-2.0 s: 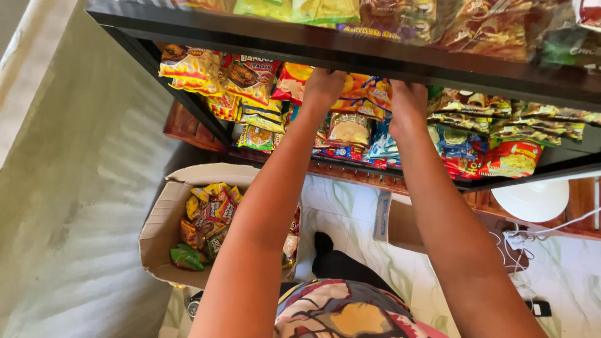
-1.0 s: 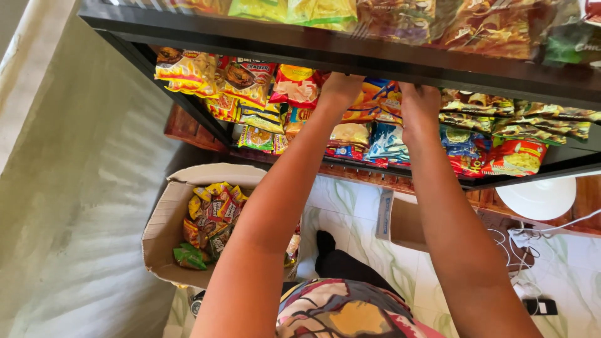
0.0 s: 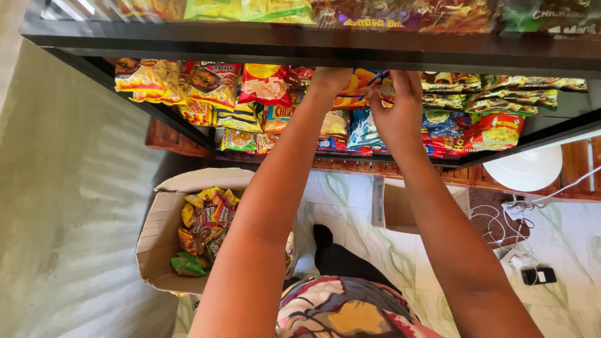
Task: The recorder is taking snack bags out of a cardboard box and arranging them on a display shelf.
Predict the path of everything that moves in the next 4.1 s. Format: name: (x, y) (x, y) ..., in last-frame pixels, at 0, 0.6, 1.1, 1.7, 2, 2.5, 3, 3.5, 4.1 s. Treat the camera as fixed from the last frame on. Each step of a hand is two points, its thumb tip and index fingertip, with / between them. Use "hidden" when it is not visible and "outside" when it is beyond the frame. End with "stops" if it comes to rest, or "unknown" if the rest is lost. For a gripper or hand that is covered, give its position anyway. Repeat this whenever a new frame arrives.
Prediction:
blue and orange snack bag: (364, 83) (369, 79) (390, 51) hidden hidden hidden hidden hidden hidden
red and yellow Pritong Bangus cracker bag: (222, 215) (222, 215) (222, 215) (222, 215) (222, 215) (222, 215) (222, 215) (196, 219) (167, 240)
left hand: (354, 52)/(351, 36) (344, 56)/(336, 53) (335, 73)/(323, 72) (228, 197)/(231, 194) (173, 228)/(179, 223) (205, 239)/(207, 233) (227, 220)/(219, 214) (224, 208)/(213, 211) (215, 236)/(215, 232)
right hand: (373, 92)/(389, 63) (375, 94)/(397, 65) (375, 106)/(395, 78) (262, 203)/(261, 178) (232, 228)/(230, 205) (225, 233)/(221, 226) (237, 220)/(233, 212) (230, 215)/(221, 203) (211, 236)/(217, 236)

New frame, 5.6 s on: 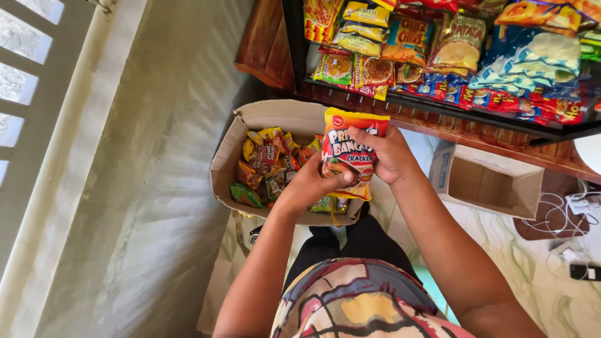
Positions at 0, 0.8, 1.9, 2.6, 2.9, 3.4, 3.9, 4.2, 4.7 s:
red and yellow Pritong Bangus cracker bag: (351, 153) (381, 136) outside outside outside outside outside outside outside
left hand: (351, 175)/(349, 156) (376, 142)/(368, 135) outside outside outside outside outside outside outside
right hand: (353, 131)/(351, 121) (403, 98)/(393, 100) outside outside outside outside outside outside outside

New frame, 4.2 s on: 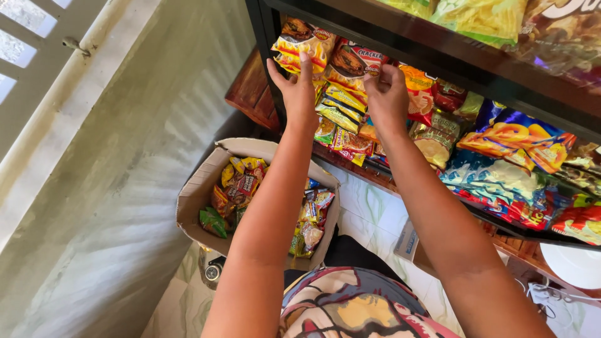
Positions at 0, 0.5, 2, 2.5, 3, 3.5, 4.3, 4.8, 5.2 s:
red and yellow Pritong Bangus cracker bag: (355, 67) (317, 75) stops
red and yellow Pritong Bangus cracker bag: (234, 193) (234, 193) (234, 193) (225, 181) (236, 206) (231, 205) (245, 216) (278, 212) (283, 220)
left hand: (303, 57)/(271, 58) (274, 96)/(280, 90) (225, 214)/(226, 209) (230, 194)/(224, 186) (225, 204)/(211, 203) (221, 210)/(203, 201) (238, 237)/(239, 212) (271, 240)/(272, 216) (275, 242)/(279, 223)
right hand: (367, 75)/(379, 67) (368, 92)/(384, 84) (241, 205)/(241, 203) (231, 194)/(231, 188) (247, 209)/(246, 205) (246, 199)/(247, 194) (249, 210)/(249, 201) (271, 207)/(276, 187) (287, 195)/(290, 182)

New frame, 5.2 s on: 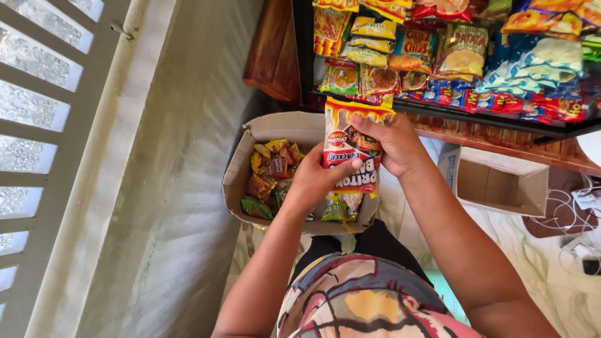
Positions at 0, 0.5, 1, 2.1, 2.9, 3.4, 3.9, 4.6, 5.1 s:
red and yellow Pritong Bangus cracker bag: (354, 147) (354, 126) (346, 87) (359, 61) (346, 27) outside outside outside outside
left hand: (358, 163)/(352, 150) (355, 140)/(349, 127) (325, 109)/(305, 94) (345, 83)/(327, 63) (324, 41)/(315, 41) outside outside outside outside
right hand: (357, 119)/(353, 109) (369, 87)/(360, 86) (380, 64)/(371, 61) (364, 34)/(355, 32) (364, 3)/(355, 4) outside outside outside outside

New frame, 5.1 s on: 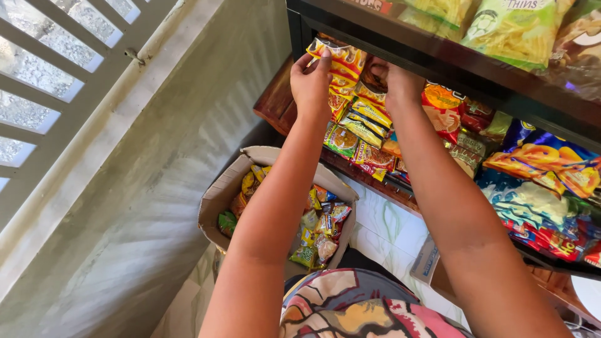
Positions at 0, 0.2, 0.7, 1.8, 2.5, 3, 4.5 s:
red and yellow Pritong Bangus cracker bag: (338, 55) (340, 49) (347, 19) stops
red and yellow Pritong Bangus cracker bag: hidden hidden hidden (254, 179) (256, 189) (254, 196) (290, 221)
left hand: (326, 50)/(314, 53) (322, 55)/(311, 57) (284, 131)/(287, 129) (254, 193)/(247, 187) (254, 196)/(251, 198) (249, 193)/(248, 191) (284, 240)/(282, 207)
right hand: (389, 47)/(388, 44) (392, 54)/(392, 53) (337, 117)/(335, 117) (268, 195)/(266, 190) (265, 197)/(266, 189) (262, 205)/(264, 192) (275, 214)/(286, 200)

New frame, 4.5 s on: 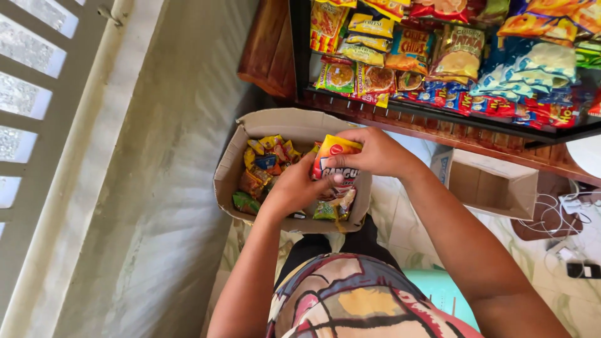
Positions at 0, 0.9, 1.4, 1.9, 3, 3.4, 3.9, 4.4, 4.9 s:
red and yellow Pritong Bangus cracker bag: (338, 166) (349, 165) (358, 169) (344, 153) (382, 87) (400, 0) outside outside outside
left hand: (341, 181)/(324, 158) (351, 182)/(347, 165) (357, 180)/(357, 170) (341, 151)/(345, 151) (370, 106)/(358, 93) (374, 26)/(348, 26) outside outside outside
right hand: (330, 165)/(329, 151) (357, 135)/(356, 130) (364, 126)/(368, 124) (366, 139)/(366, 135) (404, 103)/(395, 99) (415, 18)/(409, 14) outside outside outside

